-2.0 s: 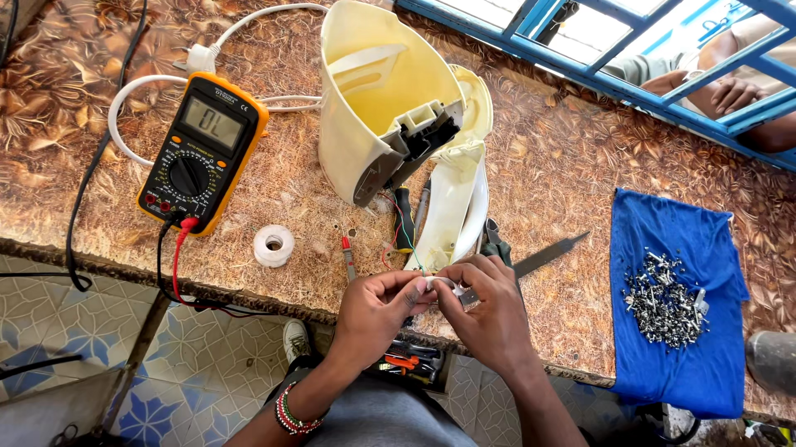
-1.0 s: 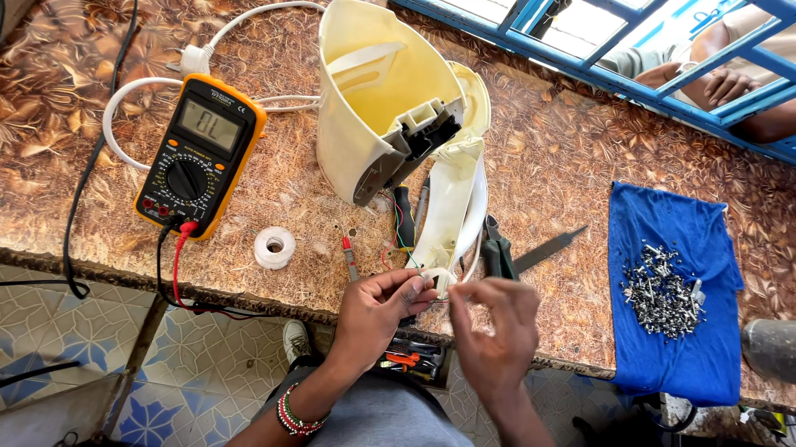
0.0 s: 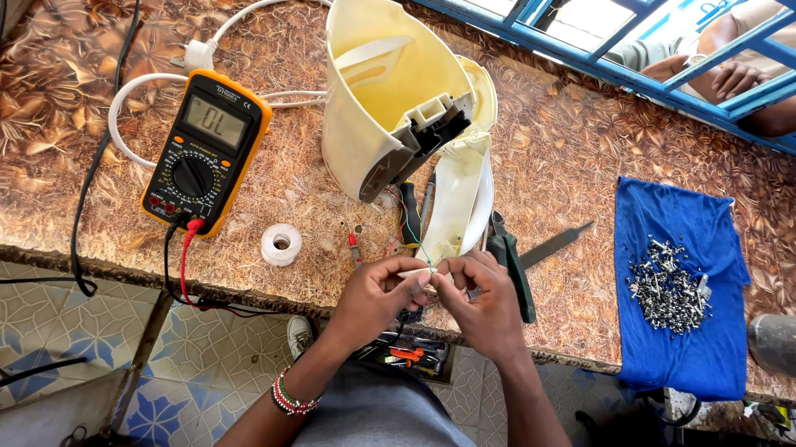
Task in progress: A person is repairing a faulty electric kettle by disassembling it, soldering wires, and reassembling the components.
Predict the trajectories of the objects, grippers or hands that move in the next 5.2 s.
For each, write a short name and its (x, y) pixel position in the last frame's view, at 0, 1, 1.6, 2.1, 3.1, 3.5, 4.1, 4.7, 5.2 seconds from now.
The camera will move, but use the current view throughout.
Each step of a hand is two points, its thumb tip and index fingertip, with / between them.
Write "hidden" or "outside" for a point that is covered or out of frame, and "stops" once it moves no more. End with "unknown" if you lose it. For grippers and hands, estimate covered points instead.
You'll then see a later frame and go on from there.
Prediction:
strip of white tape: (424, 273) (425, 281) (420, 294) (421, 290) (419, 290) (427, 290) (435, 283) (428, 271) (413, 273)
thin coloured kettle wires: (418, 247) (412, 249) (412, 250) (412, 249) (412, 249) (413, 248) (412, 247) (407, 247) (401, 246)
left hand: (425, 279)/(430, 268) (422, 286)/(422, 283) (421, 279)/(425, 279) (420, 279)/(426, 277) (419, 283)/(423, 273) (424, 281)/(429, 272) (422, 282)/(426, 277) (416, 277)/(416, 270) (409, 280)/(417, 279)
right hand: (434, 277)/(440, 278) (431, 277)/(435, 283) (426, 280)/(432, 281) (427, 288)/(430, 284) (431, 277)/(428, 273) (433, 281)/(431, 277) (436, 284)/(438, 277) (430, 273)/(431, 270) (415, 278)/(418, 272)

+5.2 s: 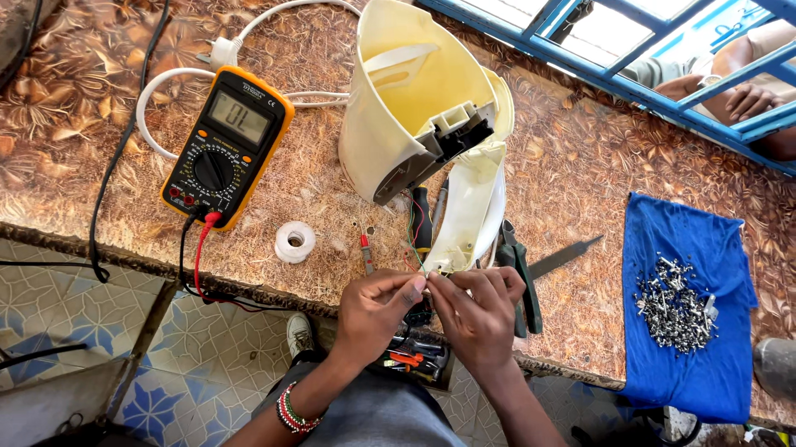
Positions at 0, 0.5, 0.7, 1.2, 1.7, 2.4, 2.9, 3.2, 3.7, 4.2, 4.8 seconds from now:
strip of white tape: (425, 277) (426, 281) (425, 284) (427, 287) (423, 286) (436, 288) (440, 280) (439, 279) (441, 286) (434, 285) (423, 407)
left hand: (421, 283)/(428, 282) (416, 280)/(431, 275) (413, 280)/(427, 281) (429, 279)/(424, 267) (426, 275)/(424, 283) (433, 290)/(440, 281) (438, 288)/(440, 280) (438, 280)/(437, 271) (441, 278)/(437, 277) stops
right hand: (427, 281)/(431, 275) (429, 283)/(434, 274) (433, 283)/(436, 279) (433, 284)/(433, 285) (434, 295)/(442, 282) (437, 299)/(436, 293) (446, 284)/(448, 287) (443, 287)/(452, 276) (445, 284)/(451, 284) (438, 288)/(442, 291) (397, 395)/(403, 392)

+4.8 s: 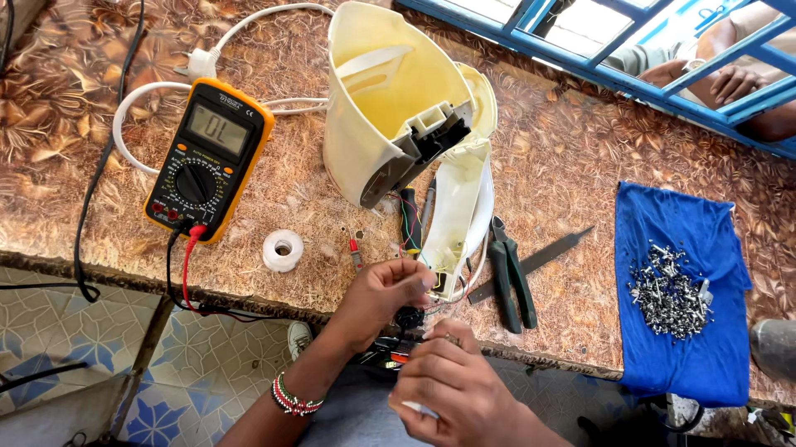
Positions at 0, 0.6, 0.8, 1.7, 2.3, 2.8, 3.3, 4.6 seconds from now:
strip of white tape: (417, 407) hidden hidden (423, 275) (420, 261) (416, 268) (413, 282) (418, 284)
left hand: (432, 280)/(429, 280) (384, 264)/(381, 262) (410, 277)/(413, 272) (415, 277)/(427, 246) (417, 277)/(423, 246) (413, 281)/(425, 248) (408, 283)/(414, 250) (412, 281)/(420, 270)
right hand: (390, 397)/(396, 394) (457, 329)/(456, 324) (412, 336)/(406, 329) (431, 273)/(424, 270) (417, 271)/(429, 260) (427, 277)/(425, 273) (420, 277)/(425, 282) (428, 285)/(426, 281)

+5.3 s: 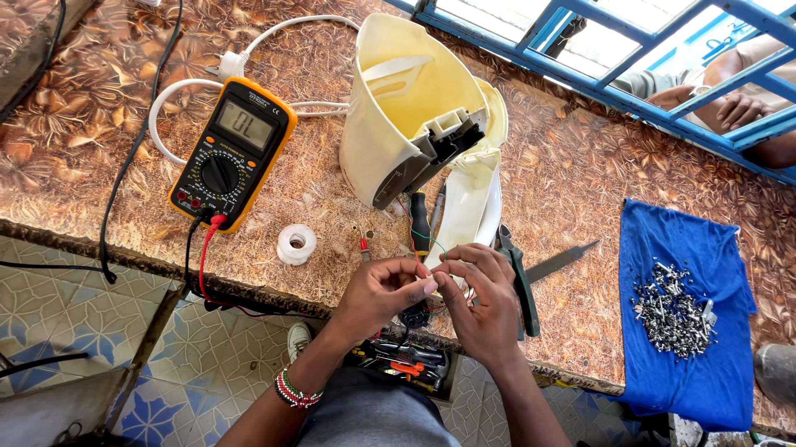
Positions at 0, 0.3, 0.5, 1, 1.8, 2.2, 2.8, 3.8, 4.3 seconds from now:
left hand: (434, 291)/(430, 280) (426, 274)/(424, 272) (419, 272)/(426, 270) (418, 273)/(420, 275) (414, 281)/(414, 284) (420, 283)/(423, 271) (421, 274)/(419, 266) (435, 277)/(437, 271) (421, 272)/(423, 267)
right hand: (437, 274)/(436, 272) (442, 265)/(452, 255) (424, 279)/(432, 274) (422, 273)/(426, 274) (422, 285)/(419, 280) (428, 282)/(426, 280) (424, 271)/(426, 270) (449, 278)/(449, 278) (436, 273)/(440, 275)

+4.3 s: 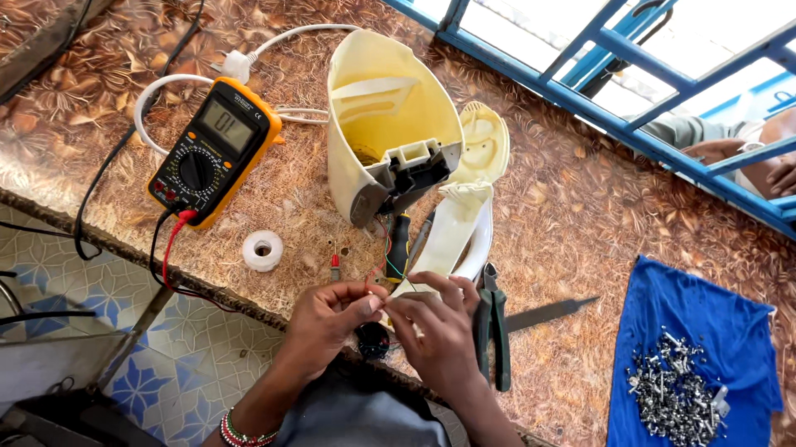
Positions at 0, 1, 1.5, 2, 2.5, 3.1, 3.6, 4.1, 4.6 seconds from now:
thin coloured kettle wires: (392, 269) (389, 272) (382, 269) (394, 252) (429, 247) (439, 234) (440, 231) stops
left hand: (379, 301)/(385, 295) (366, 281)/(374, 277) (354, 273)/(362, 273) (379, 283)/(384, 261) (422, 327)/(408, 296) (423, 331)/(413, 297) (414, 331)/(398, 276) (407, 291)/(409, 290) (363, 239)/(307, 198)
right hand: (386, 307)/(391, 309) (468, 287)/(476, 273) (452, 294)/(459, 281) (415, 257)/(412, 243) (436, 200)/(432, 193) (431, 205)/(428, 192) (431, 208)/(435, 180) (425, 307)/(433, 259) (452, 256)/(480, 211)

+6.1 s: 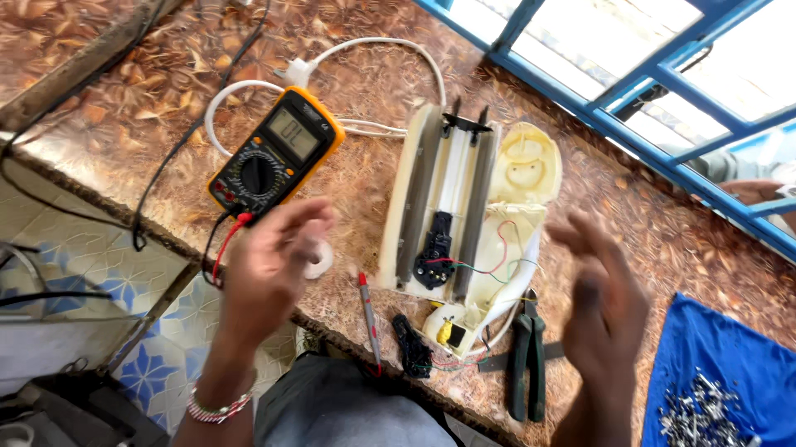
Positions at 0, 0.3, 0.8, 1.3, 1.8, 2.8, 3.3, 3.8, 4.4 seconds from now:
white solder spool: (318, 258) (318, 258) (318, 258) (318, 258) (318, 258) (372, 356) (337, 370) (366, 357) (383, 354)
soldering iron: hidden hidden outside outside (488, 247) (513, 304) (526, 303) (578, 402) (502, 356)
left hand: (320, 228)/(323, 201) (146, 151)/(172, 171) outside (172, 47)/(227, 59) (307, 342)/(334, 352) (373, 363)/(382, 339) (417, 371)/(405, 361) (416, 313)/(404, 315) (420, 305)/(411, 303)
right hand: (591, 271)/(569, 217) (615, 353)/(565, 313) unknown

